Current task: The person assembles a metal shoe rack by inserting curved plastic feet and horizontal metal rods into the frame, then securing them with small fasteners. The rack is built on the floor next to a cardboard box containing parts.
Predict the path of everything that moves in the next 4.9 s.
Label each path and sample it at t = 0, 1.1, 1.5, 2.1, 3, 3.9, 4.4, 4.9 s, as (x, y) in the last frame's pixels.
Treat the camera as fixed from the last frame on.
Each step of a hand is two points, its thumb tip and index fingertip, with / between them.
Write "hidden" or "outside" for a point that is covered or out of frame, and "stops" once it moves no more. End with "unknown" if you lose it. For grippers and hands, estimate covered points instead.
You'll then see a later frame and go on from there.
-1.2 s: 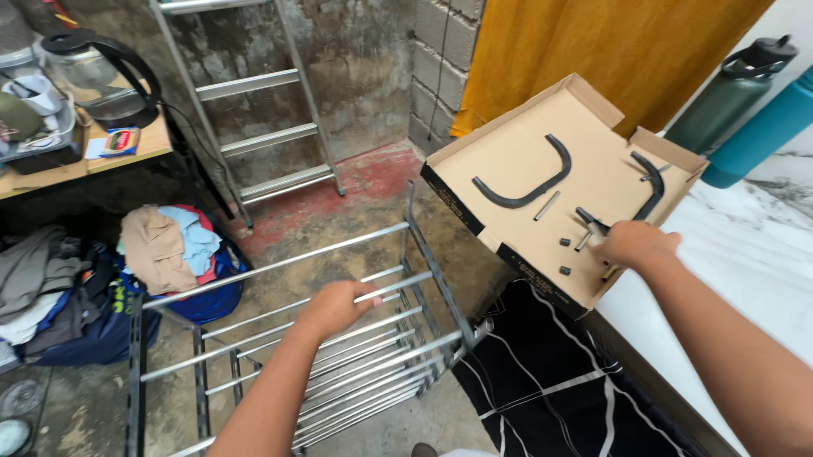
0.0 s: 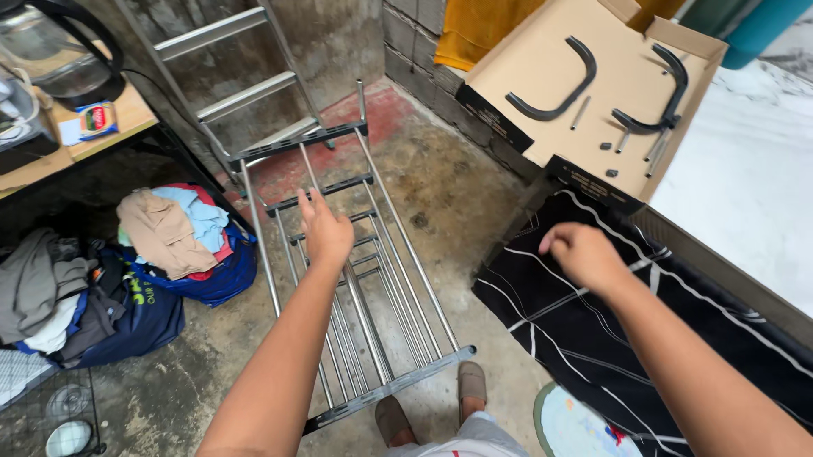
metal shoe rack: (349, 279) (334, 270) (355, 251) (380, 230) (372, 231) (365, 234) (363, 226) (369, 222)
short metal tube: (653, 145) hidden hidden (544, 213) (515, 218) hidden hidden (536, 167)
left hand: (341, 214)/(310, 185) (395, 230)/(374, 216) (400, 192)/(398, 188) (516, 226)/(510, 198) (520, 239)/(517, 228) (518, 237)/(511, 228) (515, 235)/(512, 226) (506, 227)/(512, 222)
right hand: (557, 244)/(547, 250) (613, 141)/(616, 136) (641, 143)/(645, 149) (555, 221)/(545, 214) (542, 216)/(552, 218) (543, 225)/(544, 214) (539, 223)/(542, 225) (542, 167)/(553, 166)

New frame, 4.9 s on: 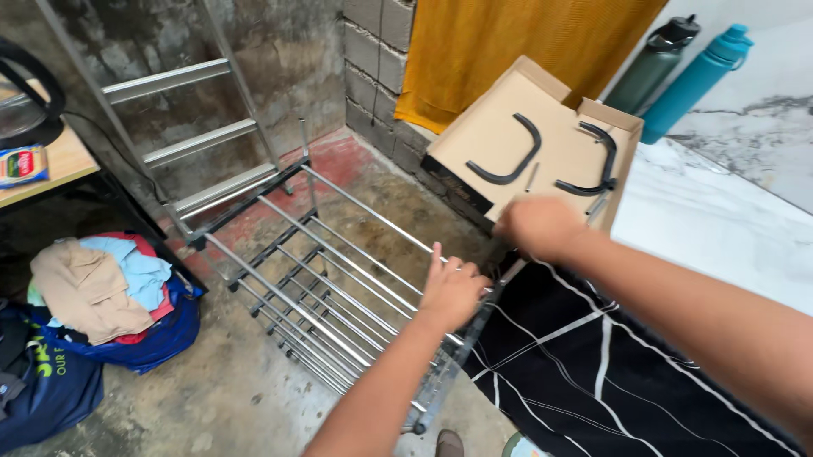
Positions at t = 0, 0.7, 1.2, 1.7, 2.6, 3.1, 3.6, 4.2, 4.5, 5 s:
metal shoe rack: (343, 286) (358, 276) (361, 284) (353, 287) (350, 287) (344, 282) (337, 285) (338, 270) (360, 275) (379, 287)
short metal tube: (594, 203) (599, 197) (602, 192) (471, 381) (480, 366) hidden hidden (462, 370) (462, 370) hidden
left hand: (483, 291)/(487, 286) (477, 264)/(483, 243) (453, 290)/(453, 284) (447, 315)/(453, 278) (444, 316)/(449, 279) (445, 315)/(449, 279) (440, 313)/(444, 278) (439, 309)/(450, 278) (432, 290)/(437, 267) (410, 289)/(408, 286)
right hand: (515, 233)/(524, 232) (590, 219)/(590, 223) (613, 198)/(606, 195) (482, 390)/(474, 377) (468, 377)/(473, 374) (473, 393)/(480, 390) (467, 374)/(490, 379) (449, 309)/(474, 323) (591, 211)/(592, 216) (621, 187)/(618, 186)

